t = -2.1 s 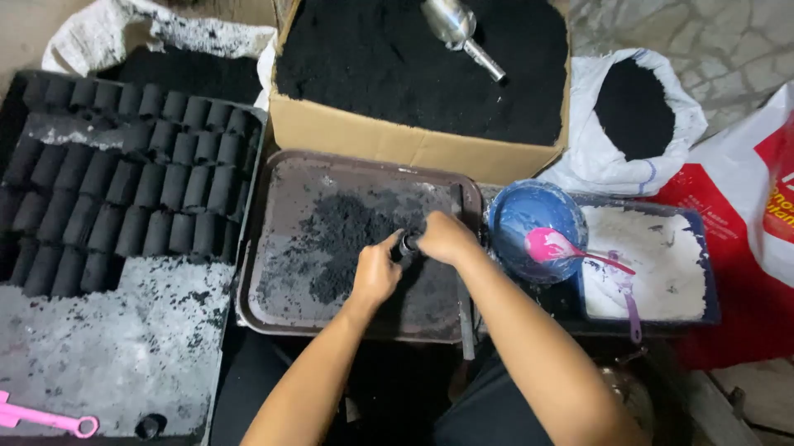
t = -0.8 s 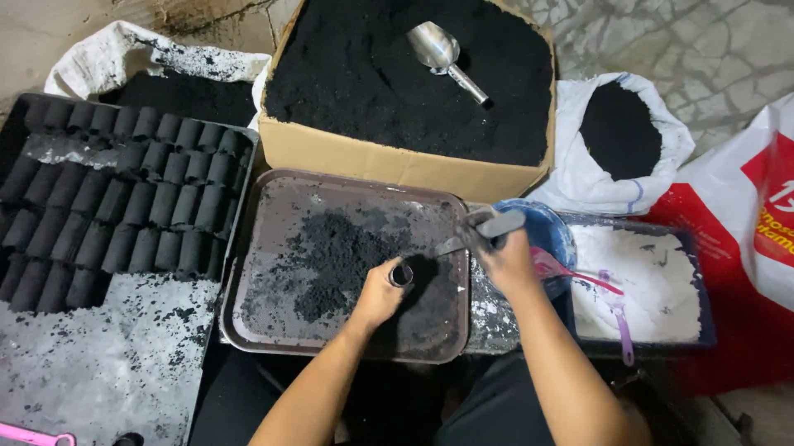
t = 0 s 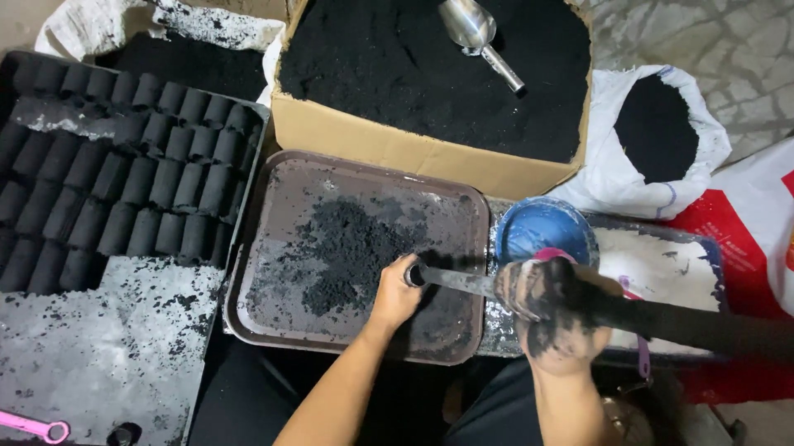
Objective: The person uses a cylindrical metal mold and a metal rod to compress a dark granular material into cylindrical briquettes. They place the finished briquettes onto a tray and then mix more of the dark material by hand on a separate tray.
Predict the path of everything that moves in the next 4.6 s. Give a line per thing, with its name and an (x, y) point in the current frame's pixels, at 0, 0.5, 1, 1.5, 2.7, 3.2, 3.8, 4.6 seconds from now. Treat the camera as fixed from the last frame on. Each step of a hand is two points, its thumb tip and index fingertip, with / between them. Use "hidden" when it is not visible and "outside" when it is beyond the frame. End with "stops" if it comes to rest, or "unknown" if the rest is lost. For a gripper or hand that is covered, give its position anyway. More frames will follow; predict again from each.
long metal rod: (546, 295) (517, 278) (488, 254) (477, 250) (468, 244) (465, 252) (475, 264) (474, 289)
right hand: (609, 303)/(581, 283) (500, 252)/(490, 263) (467, 238)/(463, 230) (459, 232)/(459, 226) (443, 226)/(442, 222) (450, 237)/(445, 255) (460, 278)/(465, 242) (447, 295)/(465, 267)

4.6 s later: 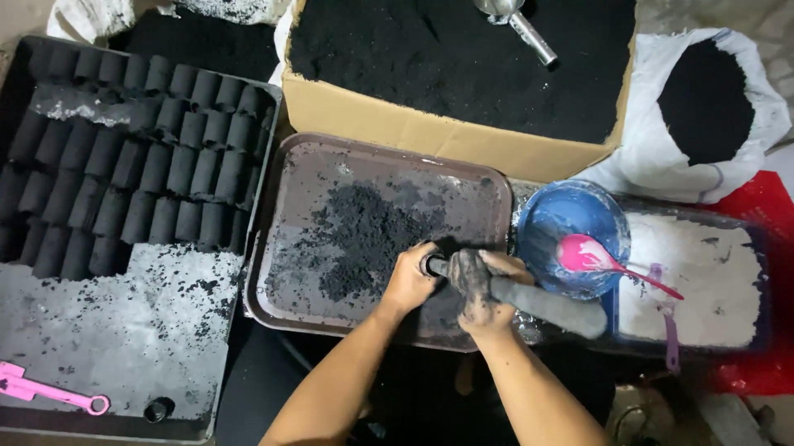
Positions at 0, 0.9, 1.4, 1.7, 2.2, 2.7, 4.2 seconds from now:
long metal rod: (494, 286) (486, 252) (499, 272) (502, 254) (501, 253) (491, 244) (478, 276)
right hand: (465, 292)/(484, 263) (457, 236)/(463, 229) (483, 255)/(489, 241) (499, 238)/(499, 226) (479, 229)/(472, 216) (472, 236)/(462, 223) (456, 270)/(460, 249)

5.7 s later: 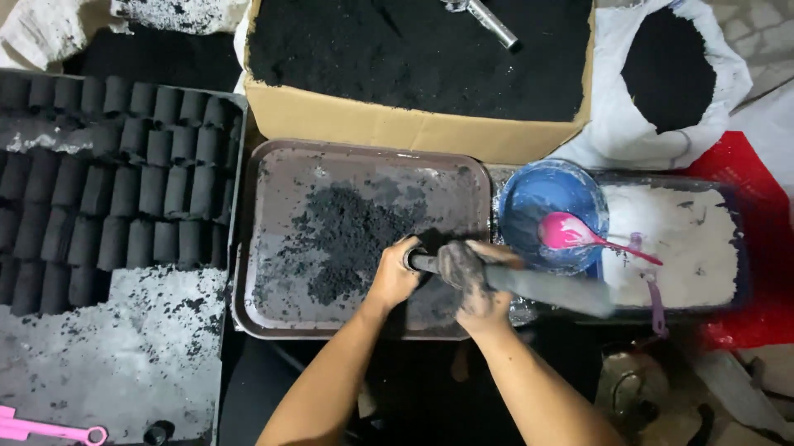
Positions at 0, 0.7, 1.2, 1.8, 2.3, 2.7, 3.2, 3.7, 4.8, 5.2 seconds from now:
long metal rod: (486, 276) (471, 243) (450, 262) (464, 286) (475, 244) (448, 259) (481, 270) (468, 238) (467, 238) (467, 265)
right hand: (465, 257)/(475, 247) (451, 272)/(451, 226) (438, 265)/(431, 234) (437, 276)/(457, 255) (440, 225)/(445, 229) (408, 253)/(431, 232) (485, 254)/(474, 241) (457, 223)/(455, 207) (429, 242)/(432, 228) (452, 246)/(447, 238)

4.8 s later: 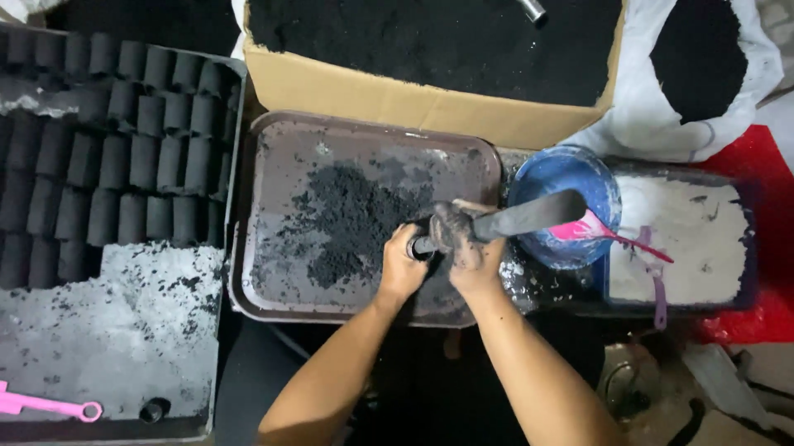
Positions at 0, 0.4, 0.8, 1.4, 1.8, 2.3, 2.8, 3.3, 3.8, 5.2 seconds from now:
long metal rod: (479, 229) (478, 258) (476, 235) (478, 251) (466, 239) (484, 259) (480, 249) (473, 251) (477, 244) (495, 264)
right hand: (439, 232)/(443, 217) (463, 238)/(458, 229) (456, 222)/(454, 211) (437, 279)/(470, 228) (442, 243)/(469, 215) (455, 233)/(458, 243) (447, 245)/(470, 225) (449, 237)/(446, 228) (458, 238)/(467, 222) (469, 273)/(481, 237)

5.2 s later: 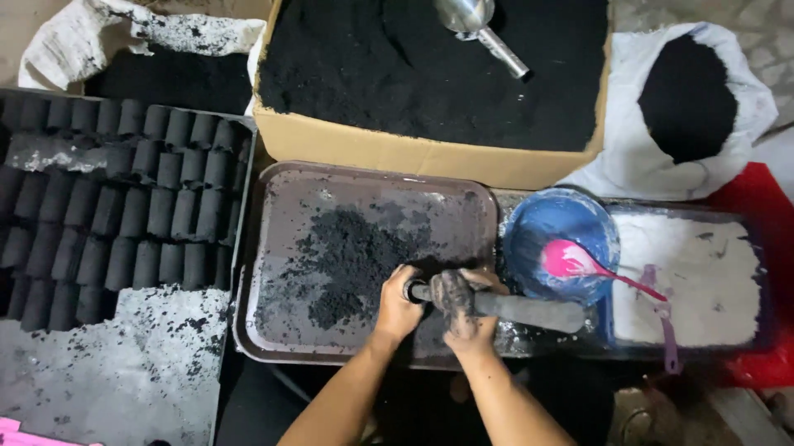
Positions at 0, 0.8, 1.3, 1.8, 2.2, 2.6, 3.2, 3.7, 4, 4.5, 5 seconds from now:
cylindrical metal mold: (412, 290) (412, 287) (411, 287) (410, 287) (410, 287) (410, 286) (408, 287) (410, 284) (413, 285) (384, 287) (284, 315)
long metal rod: (479, 304) (465, 277) (479, 302) (461, 273) (460, 278) (464, 279) (453, 277) (449, 259) (518, 323) (500, 302) (483, 330)
left hand: (423, 291)/(424, 284) (426, 289)/(423, 281) (421, 288)/(420, 280) (421, 290)/(422, 281) (420, 288)/(420, 281) (422, 287)/(421, 281) (420, 292)/(417, 282) (418, 288)/(417, 276) (417, 303)/(410, 273) (412, 293)/(392, 285) (269, 285)/(279, 299)
right hand: (452, 314)/(465, 277) (432, 300)/(447, 266) (437, 283)/(453, 271) (442, 275)/(448, 253) (443, 273)/(445, 240) (437, 296)/(448, 259) (424, 269)/(435, 251) (425, 252)/(438, 236) (483, 292)/(500, 289) (484, 310)/(485, 285) (451, 347)/(460, 324)

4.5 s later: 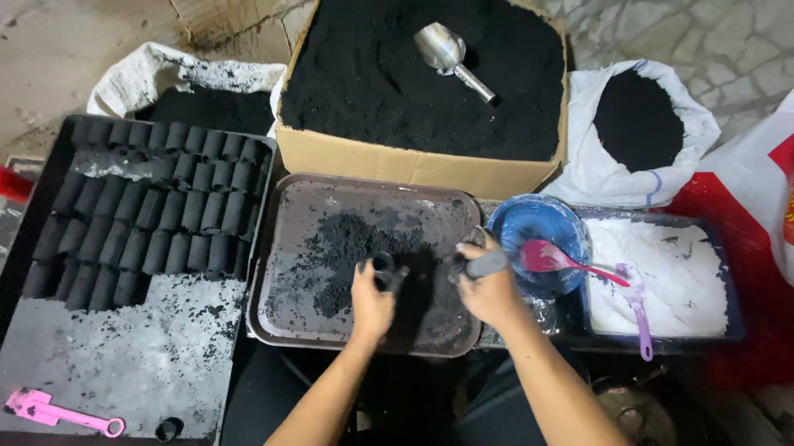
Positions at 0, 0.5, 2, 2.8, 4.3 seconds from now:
cylindrical metal mold: (382, 266) (297, 288) (301, 285) (160, 379) (154, 380)
long metal rod: (474, 266) (462, 293) (426, 359) (241, 421) (223, 417)
left hand: (406, 271)/(388, 266) (287, 261)/(294, 273) (299, 261)/(295, 278) (148, 359)/(151, 372) (151, 360)/(146, 373)
right hand: (462, 275)/(461, 252) (435, 305)/(444, 293) (448, 409)/(449, 421) outside/(306, 413) (254, 440)/(281, 410)

